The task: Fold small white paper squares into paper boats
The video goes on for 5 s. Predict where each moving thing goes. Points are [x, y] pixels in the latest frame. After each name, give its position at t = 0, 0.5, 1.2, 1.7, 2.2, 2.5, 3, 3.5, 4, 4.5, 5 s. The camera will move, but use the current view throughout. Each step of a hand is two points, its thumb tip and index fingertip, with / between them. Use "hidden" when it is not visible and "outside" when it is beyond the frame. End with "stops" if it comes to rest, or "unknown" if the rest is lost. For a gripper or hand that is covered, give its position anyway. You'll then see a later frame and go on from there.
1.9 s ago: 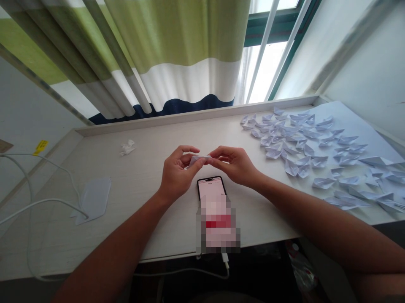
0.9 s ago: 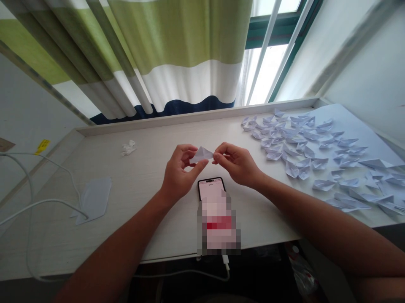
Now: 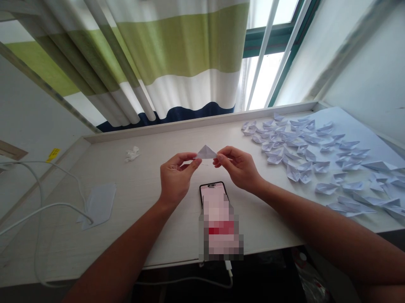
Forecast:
folded white paper boat: [206, 153] [208, 159] [209, 160] [210, 159] [211, 159] [210, 158] [210, 158] [210, 159] [210, 164] [210, 158] [208, 164]
left hand: [203, 160]/[197, 155] [203, 160]/[200, 157] [204, 163]/[199, 155] [205, 164]/[203, 162] [208, 165]/[202, 155] [209, 165]/[207, 161] [208, 162]/[204, 160] [192, 150]/[200, 155] [209, 167]/[211, 173] [207, 163]/[205, 171] [213, 174]/[207, 151]
right hand: [215, 156]/[215, 159] [213, 161]/[207, 159] [213, 160]/[210, 160] [214, 159]/[211, 160] [215, 158]/[211, 158] [215, 157]/[213, 156] [214, 158]/[212, 160] [214, 158]/[211, 157] [213, 162]/[210, 162] [219, 149]/[215, 165] [210, 161]/[217, 171]

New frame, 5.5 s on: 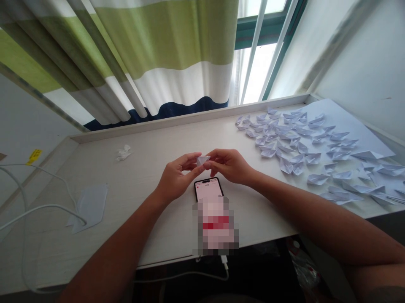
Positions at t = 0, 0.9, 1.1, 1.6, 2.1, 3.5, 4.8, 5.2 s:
folded white paper boat: [202, 160] [195, 155] [197, 158] [201, 162] [200, 159] [202, 158] [201, 164] [200, 169]
left hand: [206, 168]/[203, 154] [198, 159]/[198, 147] [203, 162]/[195, 145] [213, 168]/[209, 163] [207, 163]/[206, 161] [204, 162]/[199, 157] [204, 162]/[199, 164] [205, 162]/[201, 164]
right hand: [202, 164]/[204, 165] [205, 165]/[193, 161] [205, 161]/[198, 156] [203, 159]/[204, 164] [206, 165]/[200, 160] [204, 160]/[204, 158] [202, 162]/[202, 161] [200, 165]/[200, 163]

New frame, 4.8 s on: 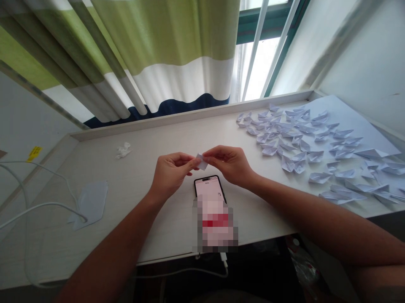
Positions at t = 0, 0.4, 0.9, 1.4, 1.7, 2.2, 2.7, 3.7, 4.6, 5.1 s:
folded white paper boat: [201, 162] [200, 167] [203, 163] [200, 153] [200, 155] [203, 162] stops
left hand: [205, 160]/[199, 162] [206, 160]/[202, 162] [205, 160]/[203, 160] [204, 156]/[198, 152] [205, 158]/[204, 158] [201, 159]/[202, 156] [208, 163]/[196, 154] [206, 164]/[204, 166] [206, 162]/[206, 158] [202, 160]/[205, 162]
right hand: [202, 160]/[202, 159] [200, 163]/[201, 161] [202, 162]/[202, 166] [202, 158]/[204, 152] [202, 159]/[206, 159] [206, 159]/[204, 158] [206, 152]/[204, 156] [202, 163]/[203, 164] stops

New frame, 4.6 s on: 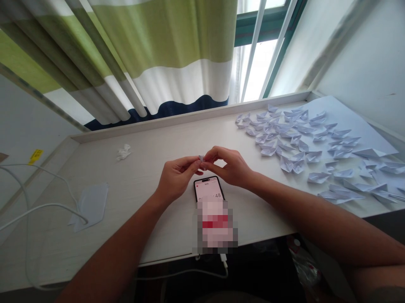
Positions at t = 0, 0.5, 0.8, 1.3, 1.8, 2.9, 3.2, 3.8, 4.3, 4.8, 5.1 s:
left hand: [204, 163]/[205, 159] [201, 161]/[204, 163] [200, 163]/[204, 162] [201, 166]/[204, 169] [203, 164]/[205, 163] [208, 165]/[203, 162] [205, 161]/[201, 159] [198, 155]/[194, 155] [201, 164]/[193, 162] [200, 162]/[199, 159] [201, 163]/[201, 162]
right hand: [200, 166]/[206, 164] [202, 166]/[205, 164] [205, 164]/[203, 161] [203, 165]/[202, 168] [204, 162]/[201, 166] [199, 162]/[201, 164] [200, 160]/[201, 161] [203, 155]/[203, 156] [207, 148]/[209, 151] [207, 148]/[209, 151] [208, 153]/[197, 152]

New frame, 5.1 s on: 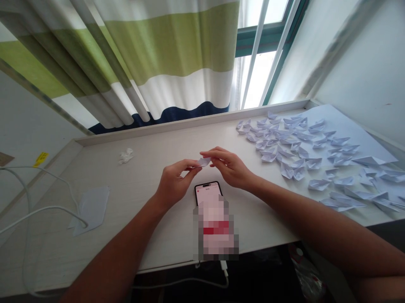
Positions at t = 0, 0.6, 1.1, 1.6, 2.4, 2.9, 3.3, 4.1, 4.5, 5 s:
folded white paper boat: [204, 162] [205, 163] [205, 163] [204, 163] [204, 164] [203, 167] [204, 167] [223, 148] [241, 139] [254, 113]
left hand: [202, 168]/[202, 167] [202, 169]/[203, 165] [203, 170]/[201, 167] [204, 170]/[200, 167] [203, 167]/[198, 165] [205, 169]/[201, 168] [205, 168]/[204, 172] [227, 144]/[226, 149] [246, 136]/[241, 142] [249, 118]/[246, 119]
right hand: [210, 159]/[198, 158] [206, 168]/[197, 161] [203, 170]/[202, 162] [204, 170]/[202, 168] [204, 167]/[209, 161] [202, 170]/[204, 163] [203, 169]/[204, 163] [224, 148]/[221, 143] [243, 137]/[244, 138] [256, 113]/[261, 112]

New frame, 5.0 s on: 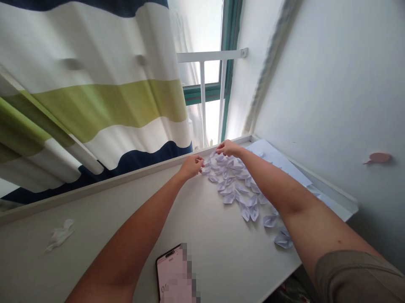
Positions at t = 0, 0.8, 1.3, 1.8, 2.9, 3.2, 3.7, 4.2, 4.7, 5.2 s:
small white paper square: outside outside outside outside [165, 223] [164, 222] [169, 228] [164, 222] [165, 228] [165, 228]
left hand: [207, 162]/[205, 163] [67, 258]/[79, 246] outside outside [149, 232]/[154, 226] [153, 233]/[153, 219] [158, 236]/[158, 228] [156, 233]/[156, 239] [157, 237]/[152, 245] [158, 241]/[152, 255]
right hand: [213, 154]/[217, 153] [82, 254]/[76, 251] outside outside [160, 222]/[162, 216] [159, 229]/[162, 217] [157, 231]/[162, 228] [156, 226]/[164, 221] [154, 230]/[164, 230] [159, 223]/[171, 229]

